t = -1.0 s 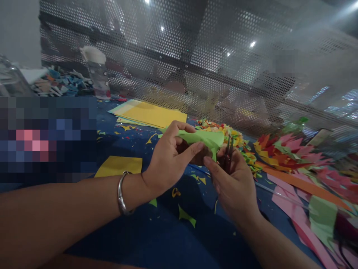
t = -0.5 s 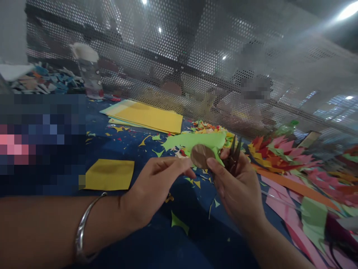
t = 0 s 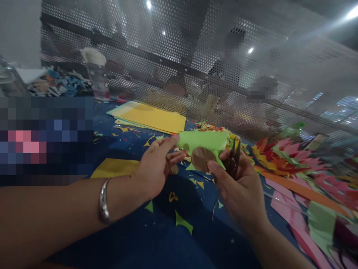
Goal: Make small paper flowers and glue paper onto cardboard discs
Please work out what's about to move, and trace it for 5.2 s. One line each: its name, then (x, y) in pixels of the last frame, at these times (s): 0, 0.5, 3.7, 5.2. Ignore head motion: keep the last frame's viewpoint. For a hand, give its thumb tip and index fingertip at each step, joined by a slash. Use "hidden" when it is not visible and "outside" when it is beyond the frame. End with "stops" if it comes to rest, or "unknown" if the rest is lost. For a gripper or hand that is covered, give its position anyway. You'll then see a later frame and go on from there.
light green paper sheet: (202, 140) (194, 137) hidden (181, 142)
brown cardboard disc: (203, 158) (203, 158) hidden (196, 152)
small dark scissors: (234, 158) (232, 159) (211, 163) (212, 163)
left hand: (179, 136)/(180, 137) (204, 150)/(206, 150) unknown
right hand: (212, 162)/(222, 159) (211, 161)/(222, 158) (211, 153)/(205, 172) (214, 153)/(210, 174)

